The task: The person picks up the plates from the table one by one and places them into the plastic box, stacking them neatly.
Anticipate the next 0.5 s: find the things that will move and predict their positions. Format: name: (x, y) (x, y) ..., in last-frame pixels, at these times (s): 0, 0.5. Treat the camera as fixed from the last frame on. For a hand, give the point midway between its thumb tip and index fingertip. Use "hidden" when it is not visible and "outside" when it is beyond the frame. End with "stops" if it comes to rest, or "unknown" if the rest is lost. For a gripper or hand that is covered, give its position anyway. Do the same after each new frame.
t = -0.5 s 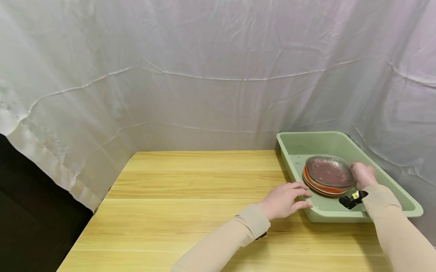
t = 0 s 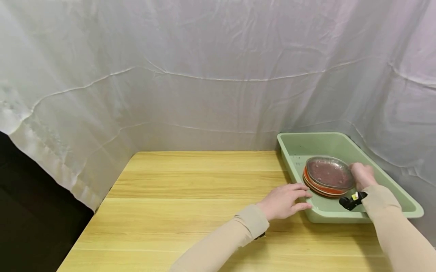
left hand: (313, 200) (284, 187)

